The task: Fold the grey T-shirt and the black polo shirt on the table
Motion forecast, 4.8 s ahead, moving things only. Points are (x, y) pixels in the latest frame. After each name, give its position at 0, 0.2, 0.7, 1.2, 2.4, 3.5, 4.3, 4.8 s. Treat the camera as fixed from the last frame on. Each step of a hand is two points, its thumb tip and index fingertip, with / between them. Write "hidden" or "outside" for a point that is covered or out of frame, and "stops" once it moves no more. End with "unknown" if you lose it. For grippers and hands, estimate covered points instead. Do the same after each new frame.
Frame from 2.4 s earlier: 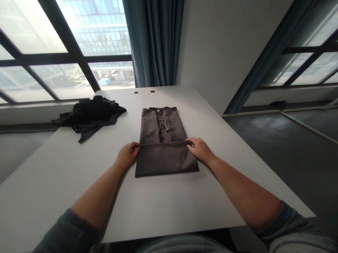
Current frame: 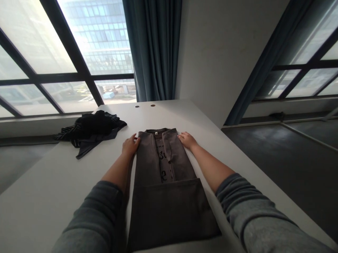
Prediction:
grey T-shirt: (168, 186) (167, 186) (168, 186) (168, 182) (169, 194) stops
left hand: (139, 138)/(136, 134) (141, 134)/(138, 131) (144, 134)/(142, 134) (142, 131)/(141, 126) (138, 165)/(140, 164) (141, 155)/(135, 147) (141, 160)/(139, 155) (153, 159)/(153, 150)
right hand: (178, 136)/(177, 136) (175, 131)/(175, 132) (173, 130)/(172, 125) (174, 128)/(175, 123) (188, 160)/(183, 162) (186, 150)/(184, 143) (186, 157)/(188, 152) (171, 160)/(172, 147)

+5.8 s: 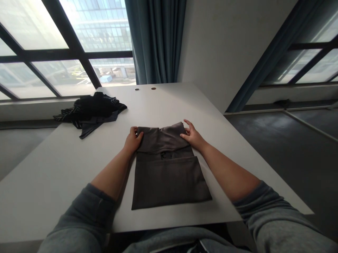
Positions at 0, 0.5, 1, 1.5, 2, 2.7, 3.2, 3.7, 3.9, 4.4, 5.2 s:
grey T-shirt: (168, 167) (168, 164) (170, 179) (169, 183) (168, 178) stops
left hand: (142, 133)/(138, 129) (139, 133)/(137, 127) (130, 185)/(135, 183) (136, 205)/(139, 200) (153, 181)/(149, 166) (170, 184)/(168, 166) (161, 178)/(158, 162) (143, 174)/(135, 160) (142, 175)/(135, 160) (143, 178)/(140, 160) (138, 174)/(138, 160)
right hand: (181, 135)/(183, 121) (186, 139)/(187, 123) (202, 171)/(197, 172) (208, 183)/(195, 182) (182, 179)/(182, 162) (178, 175)/(177, 159) (181, 175)/(184, 158) (186, 174)/(192, 157) (187, 173)/(192, 158) (194, 172)/(191, 159) (196, 174)/(191, 161)

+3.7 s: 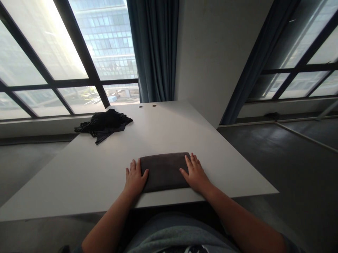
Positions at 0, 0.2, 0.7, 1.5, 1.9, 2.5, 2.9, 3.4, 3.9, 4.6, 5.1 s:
grey T-shirt: (166, 171) (166, 171) (167, 171) (166, 171) (167, 171) (167, 171) (167, 171) (166, 171) (165, 164) (162, 147) (162, 147)
left hand: (147, 170)/(140, 159) (146, 170)/(140, 159) (147, 171)/(144, 157) (143, 168)/(143, 157) (141, 167)/(142, 158) (142, 168)/(142, 158) (143, 168)/(143, 158) (145, 170)/(140, 155) (145, 162)/(144, 149) (142, 145)/(139, 139) (141, 146)/(140, 143)
right hand: (181, 169)/(186, 156) (182, 168)/(186, 157) (187, 166)/(185, 157) (188, 165)/(184, 157) (188, 163)/(185, 156) (189, 162)/(185, 156) (188, 162)/(185, 156) (185, 167)/(182, 153) (181, 159)/(178, 149) (177, 142)/(175, 136) (177, 141)/(175, 137)

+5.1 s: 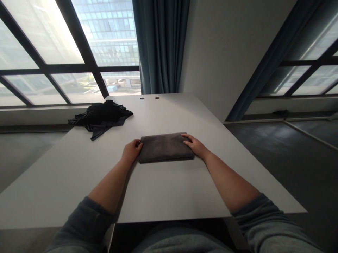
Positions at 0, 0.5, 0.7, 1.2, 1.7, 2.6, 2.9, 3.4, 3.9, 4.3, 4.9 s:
left hand: (141, 144)/(141, 140) (142, 143)/(143, 139) (144, 145)/(142, 138) (143, 145)/(143, 139) (143, 146)/(143, 137) (142, 142)/(143, 141) (142, 142)/(142, 138) (149, 148)/(145, 139) (161, 157)/(162, 147) (157, 163)/(161, 148) (150, 146)/(155, 144)
right hand: (184, 141)/(181, 135) (182, 144)/(181, 135) (182, 144)/(181, 135) (183, 144)/(181, 135) (182, 144)/(181, 135) (183, 142)/(182, 136) (184, 141)/(181, 136) (178, 148)/(175, 141) (178, 148)/(174, 140) (177, 145)/(173, 139) (176, 140)/(177, 137)

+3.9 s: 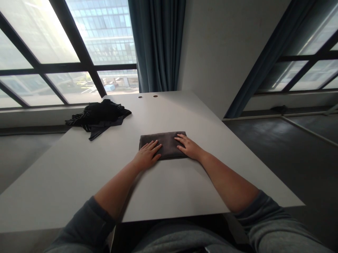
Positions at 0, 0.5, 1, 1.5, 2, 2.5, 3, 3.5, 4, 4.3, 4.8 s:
grey T-shirt: (164, 145) (164, 145) (165, 145) (166, 143) (180, 125) (200, 112) (201, 111) stops
left hand: (160, 155)/(162, 145) (157, 162)/(160, 146) (149, 145)/(154, 143) (145, 143)/(145, 137) (148, 148)/(148, 142) (148, 149)/(148, 143) (148, 150)/(149, 143) (148, 151)/(149, 143) (139, 139)/(139, 135) (120, 124)/(117, 120) (115, 114)/(114, 116)
right hand: (177, 146)/(174, 139) (177, 143)/(173, 137) (175, 138)/(176, 135) (175, 135)/(169, 129) (189, 120)/(189, 116) (205, 114)/(211, 112) (195, 121)/(200, 115) (201, 120)/(204, 116) (186, 134)/(186, 127) (177, 153)/(173, 145) (176, 150)/(173, 144)

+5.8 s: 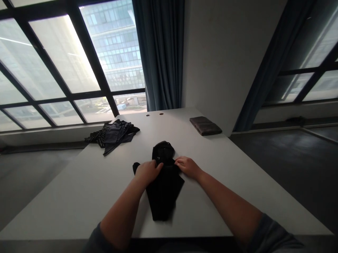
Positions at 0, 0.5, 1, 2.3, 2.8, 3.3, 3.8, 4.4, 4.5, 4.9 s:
black polo shirt: (161, 180) (161, 182) (161, 185) (160, 191) stops
left hand: (162, 165)/(157, 170) (157, 163)/(151, 162) (150, 152)/(148, 154) (162, 159)/(160, 161) (169, 164)/(167, 161) (167, 162)/(166, 161) (169, 165)/(168, 163) stops
right hand: (176, 162)/(174, 164) (175, 169)/(174, 170) (174, 176)/(172, 176) (177, 168)/(172, 163) (176, 164)/(173, 163) (177, 163)/(175, 164) (175, 166)/(172, 165) stops

